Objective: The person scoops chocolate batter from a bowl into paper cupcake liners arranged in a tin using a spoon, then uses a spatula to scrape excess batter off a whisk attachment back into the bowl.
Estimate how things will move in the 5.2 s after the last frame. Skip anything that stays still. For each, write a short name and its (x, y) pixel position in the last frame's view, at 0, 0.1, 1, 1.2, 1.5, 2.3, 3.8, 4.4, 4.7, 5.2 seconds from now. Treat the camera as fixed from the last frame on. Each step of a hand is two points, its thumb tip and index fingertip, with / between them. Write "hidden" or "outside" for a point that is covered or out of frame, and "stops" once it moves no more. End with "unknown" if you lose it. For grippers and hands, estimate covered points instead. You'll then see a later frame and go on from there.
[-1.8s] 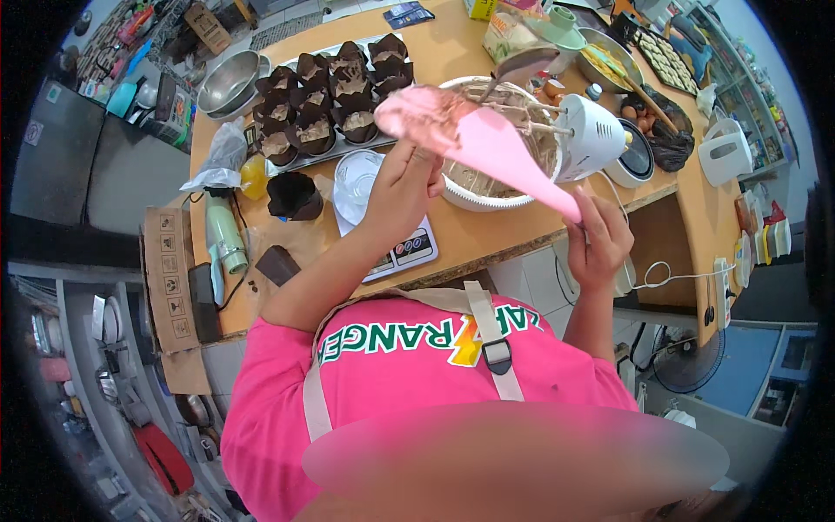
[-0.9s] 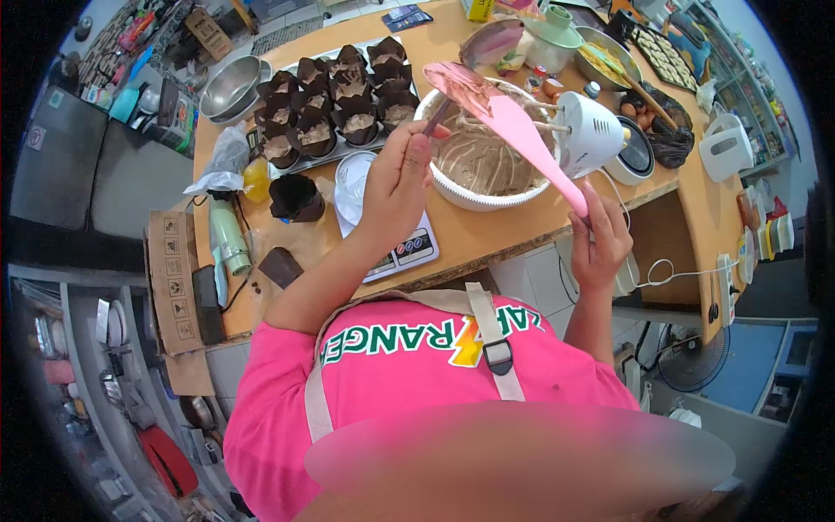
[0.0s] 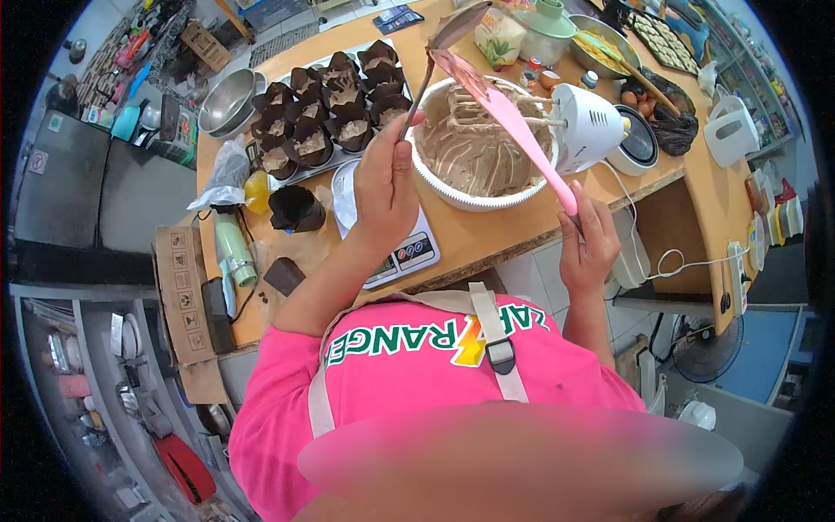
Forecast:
pink silicone spatula: (515, 127) (516, 127) (526, 117) (539, 112) (547, 114) (515, 130) (536, 118) (622, 124) (622, 119) (618, 117)
metal spoon: (427, 76) (428, 76) (431, 77) (434, 77) (406, 67) (433, 69) (421, 70) (433, 77) (445, 83) (452, 86)
left hand: (404, 140)/(411, 113) (405, 141)/(411, 114) (412, 149)/(416, 119) (414, 152)/(419, 121) (383, 128)/(402, 108) (401, 137)/(402, 104) (399, 138)/(413, 113) (393, 130)/(410, 114) (400, 134)/(421, 121) (409, 133)/(430, 122)
right hand: (563, 210)/(575, 179) (560, 209)/(573, 178) (556, 203)/(571, 171) (562, 199)/(580, 168) (572, 199)/(590, 170) (551, 213)/(566, 182) (563, 208)/(581, 179) (627, 194)/(650, 180) (641, 182)/(656, 171) (646, 176)/(657, 168)

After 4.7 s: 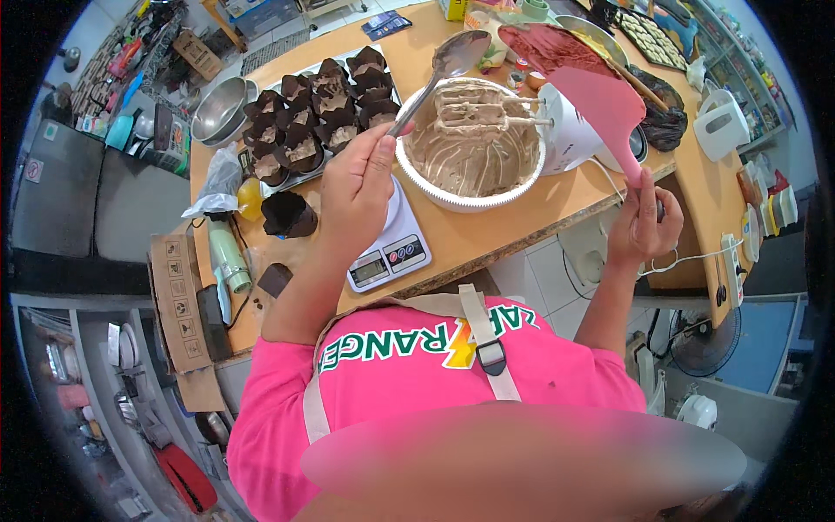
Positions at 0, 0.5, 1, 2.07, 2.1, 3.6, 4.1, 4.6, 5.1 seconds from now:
pink silicone spatula: (608, 115) (604, 113) (578, 115) (570, 121) (568, 121) (542, 125) (572, 119) (575, 119) (592, 117)
metal spoon: (429, 86) (436, 89) (443, 95) (425, 87) (425, 87) (442, 87) (445, 89) (446, 92) (413, 80)
left hand: (387, 137)/(407, 124) (395, 135)/(416, 124) (410, 141)/(426, 125) (399, 138)/(406, 123) (399, 137)/(405, 122) (411, 153)/(418, 117) (412, 150)/(415, 122) (407, 147)/(413, 123) (378, 131)/(385, 123)
right hand: (629, 177)/(643, 165) (634, 171)/(644, 162) (615, 173)/(620, 160) (589, 190)/(608, 164) (589, 190)/(608, 164) (561, 203)/(577, 172) (599, 189)/(616, 165) (623, 178)/(630, 160) (597, 194)/(609, 165)

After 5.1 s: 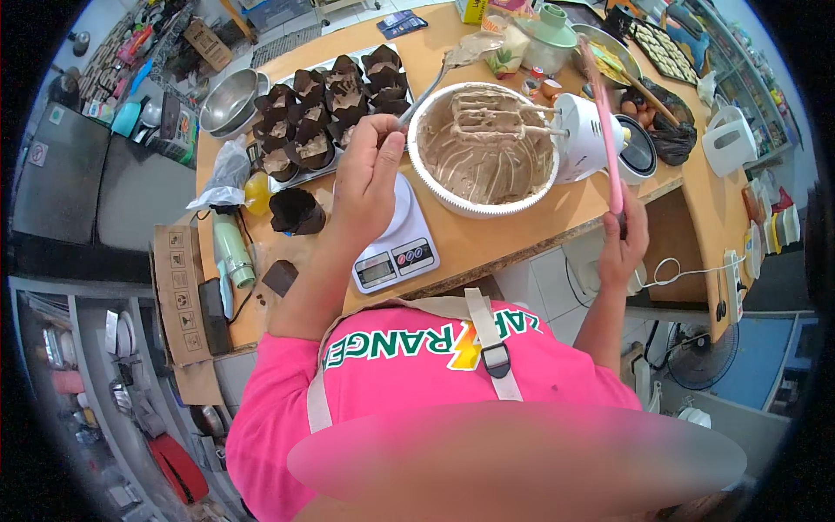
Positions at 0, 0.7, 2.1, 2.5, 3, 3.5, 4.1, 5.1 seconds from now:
pink silicone spatula: (607, 130) (480, 137) (514, 135) (488, 134) (549, 135) (541, 160) (553, 189) (480, 149)
metal spoon: (433, 84) (429, 124) (439, 128) (440, 130) (381, 136) (389, 143) (395, 140) (426, 140)
left hand: (395, 133)/(402, 125) (423, 149)/(416, 132) (402, 161)/(410, 159) (403, 164)/(406, 159) (348, 174)/(355, 168) (356, 179)/(362, 172) (365, 174)/(369, 167) (401, 167)/(406, 162)
right hand: (608, 207)/(621, 179) (528, 215)/(538, 179) (545, 213)/(551, 179) (534, 213)/(540, 178) (571, 207)/(559, 189) (566, 228)/(555, 218) (587, 257)/(576, 249) (525, 229)/(533, 197)

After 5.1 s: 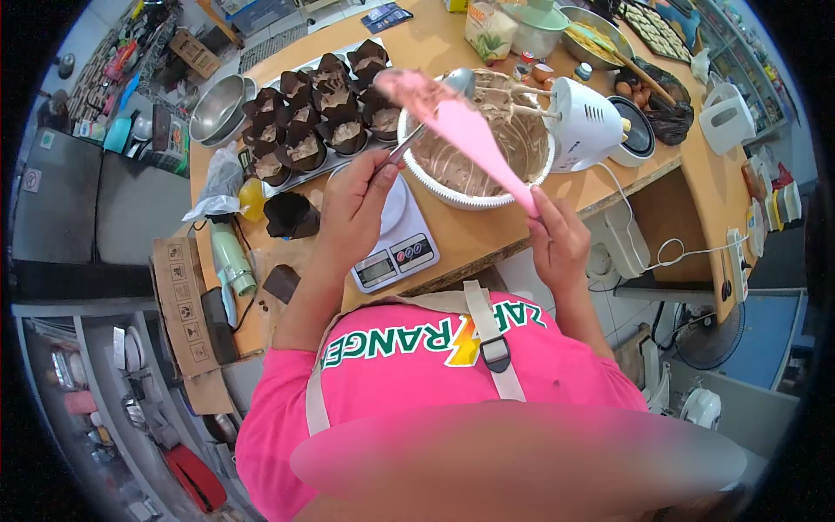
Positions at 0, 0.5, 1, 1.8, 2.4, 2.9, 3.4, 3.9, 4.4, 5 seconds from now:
pink silicone spatula: (472, 140) (466, 152) (543, 118) (513, 129) (460, 165) (518, 130) (486, 140) (482, 156) (559, 114) (574, 100)
metal spoon: (416, 134) (428, 136) (434, 132) (436, 142) (443, 106) (406, 128) (395, 128) (392, 128) (413, 151) (279, 180)
left hand: (392, 164)/(397, 158) (396, 167)/(398, 159) (389, 172)/(389, 162) (388, 180)/(393, 165) (381, 173)/(387, 160) (371, 174)/(386, 162) (363, 169)/(383, 154) (360, 165)/(385, 160) (365, 191)/(391, 187) (249, 222)/(251, 208)
right hand: (524, 219)/(531, 186) (530, 222)/(537, 189) (559, 205)/(574, 175) (540, 211)/(551, 180) (526, 230)/(532, 202) (552, 214)/(567, 185) (529, 224)/(539, 198) (531, 227)/(544, 200) (563, 203)/(576, 177) (578, 194)/(589, 169)

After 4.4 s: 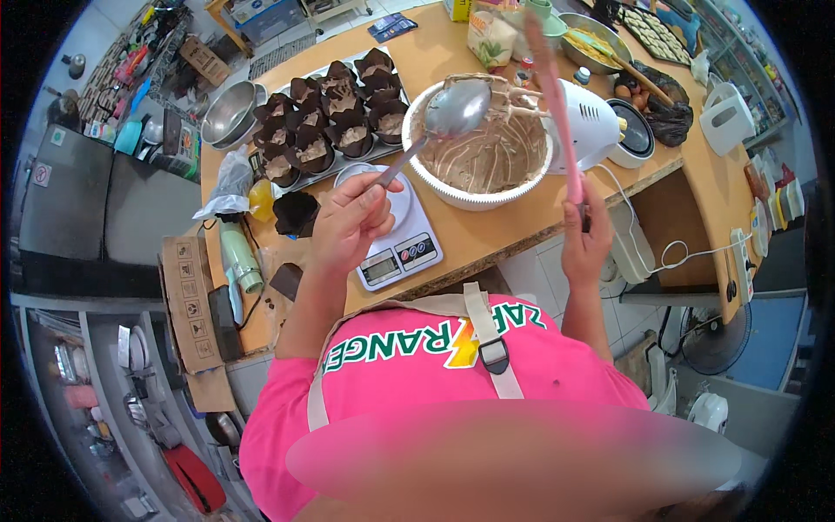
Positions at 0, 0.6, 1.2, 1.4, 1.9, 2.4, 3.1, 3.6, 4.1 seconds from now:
pink silicone spatula: (558, 115) (573, 101) (568, 95) (579, 103) (599, 105) (594, 92) (572, 128) (621, 89) (617, 90)
metal spoon: (417, 146) (289, 174) (303, 209) (321, 200) (336, 189) (332, 180) stops
left hand: (372, 184)/(397, 182) (260, 213)/(262, 201) (280, 235)/(277, 216) (297, 220)/(297, 200) (315, 217)/(312, 174) (413, 233)/(412, 188) (377, 262)/(376, 234) (398, 191)/(394, 160) (434, 227)/(431, 185)
right hand: (564, 201)/(576, 175) (579, 193)/(589, 169) (575, 187)/(585, 161) (580, 191)/(590, 167) (600, 185)/(606, 168) (595, 189)/(606, 151) (582, 213)/(592, 177) (652, 195)/(650, 141) (624, 184)/(630, 139)

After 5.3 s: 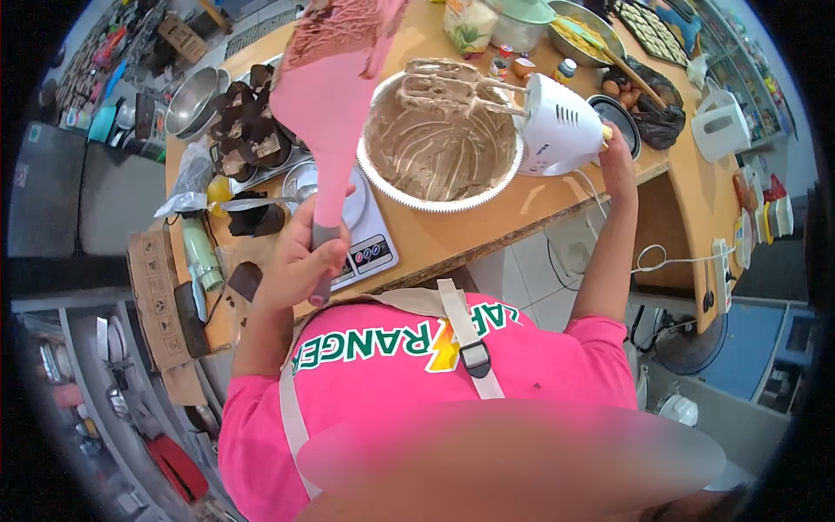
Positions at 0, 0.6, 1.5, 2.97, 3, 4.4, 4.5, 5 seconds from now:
pink silicone spatula: (329, 117) (256, 128) (244, 144) (676, 101) (686, 105) (534, 86) (529, 93) (524, 135)
white electric hand mixer: (564, 127) (571, 142) (622, 132) (589, 121) stops
pair of metal mixer beaters: (449, 90) (462, 147) (472, 124) (472, 124) (472, 124) (396, 120) (396, 119) (407, 107)
left hand: (343, 239)/(346, 184) (299, 248)/(299, 186) (291, 256)/(293, 194) (498, 145)/(502, 84) (501, 135)/(515, 87) (375, 86)/(363, 85) (373, 84)/(364, 80) (385, 69)/(388, 66)
right hand: (611, 134)/(594, 120) (619, 105)/(605, 121) (685, 151)/(650, 140) (564, 203)/(589, 172) (579, 202)/(603, 174) (545, 198)/(552, 175) (552, 202)/(556, 181) (587, 218)/(596, 187)

